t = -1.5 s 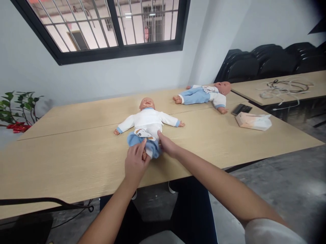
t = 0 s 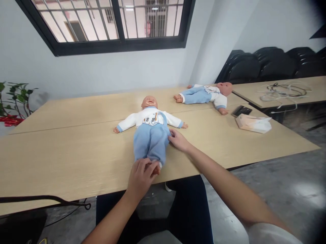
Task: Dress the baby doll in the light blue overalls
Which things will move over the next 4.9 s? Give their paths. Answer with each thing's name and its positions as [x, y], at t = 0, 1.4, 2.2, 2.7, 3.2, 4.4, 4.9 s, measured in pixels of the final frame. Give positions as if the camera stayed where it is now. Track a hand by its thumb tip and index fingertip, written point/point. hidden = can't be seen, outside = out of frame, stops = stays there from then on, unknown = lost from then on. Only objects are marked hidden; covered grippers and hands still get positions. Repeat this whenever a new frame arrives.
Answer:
light blue overalls: [151, 139] [153, 145] [150, 145] [150, 143] [152, 142] [151, 139] [149, 143]
left hand: [154, 168]/[157, 162] [147, 131]/[142, 131] [140, 128]/[142, 128] [134, 124]/[132, 123] [135, 140]/[137, 137] unknown
right hand: [167, 136]/[165, 133] [144, 118]/[149, 119] [152, 116]/[152, 116] [151, 120]/[152, 118] [165, 131]/[163, 126] [170, 131]/[162, 127] [167, 135]/[160, 130]

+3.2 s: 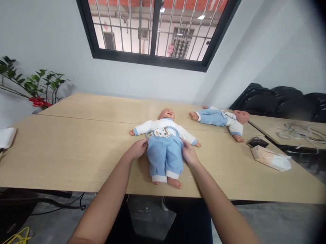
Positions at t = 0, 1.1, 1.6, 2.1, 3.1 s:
right hand: [180, 145]/[178, 140] [188, 147]/[180, 140] [185, 149]/[179, 143] [177, 148]/[178, 144] [181, 153]/[185, 148]

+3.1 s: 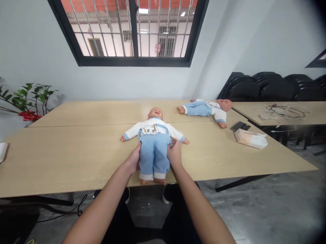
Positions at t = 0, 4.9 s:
baby doll in white shirt: [154, 127] [152, 136]
light blue overalls: [154, 150] [143, 161]
left hand: [142, 141]/[152, 148] [116, 198]/[143, 168]
right hand: [168, 145]/[171, 140] [157, 164]/[153, 158]

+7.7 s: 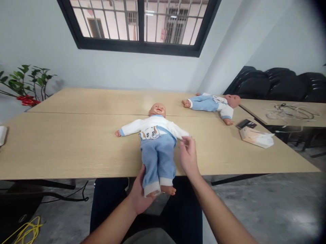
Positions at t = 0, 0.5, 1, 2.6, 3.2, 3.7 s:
left hand: [146, 165]/[165, 170] [157, 164]/[165, 166] [166, 167]/[167, 169] [149, 135]/[150, 136] [151, 132]/[151, 131] [147, 136]/[149, 133]

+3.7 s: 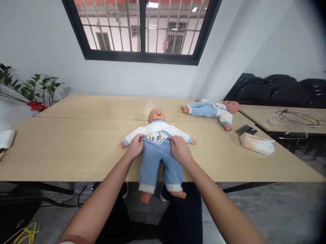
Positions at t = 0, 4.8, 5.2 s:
left hand: [144, 139]/[147, 137] [150, 139]/[153, 138] [151, 139]/[152, 136]
right hand: [172, 141]/[166, 139] [177, 141]/[176, 141] [176, 138]/[176, 137]

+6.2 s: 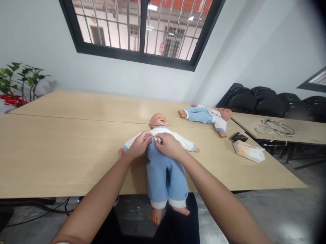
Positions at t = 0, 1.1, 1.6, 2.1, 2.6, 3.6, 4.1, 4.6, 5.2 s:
baby doll in white shirt: [162, 136] [161, 139] [161, 140] [159, 140] [158, 139] [158, 139] [159, 140] [158, 146] [160, 145]
light blue overalls: [166, 167] [168, 163] [169, 165] [171, 167] [164, 177] [161, 176] [163, 178] [165, 173] [165, 174]
left hand: [152, 137]/[153, 137] [145, 134]/[149, 136] [140, 146]/[139, 148] [142, 145]/[141, 150] [135, 144]/[140, 142] [134, 144]/[136, 143] [136, 150]/[138, 148] [137, 160]/[138, 156] [135, 154]/[135, 153]
right hand: [156, 141]/[153, 140] [156, 178]/[154, 158] [157, 180]/[156, 160] [146, 168]/[147, 161] [145, 154]/[145, 155] [145, 148]/[143, 147] [136, 153]/[138, 152] unknown

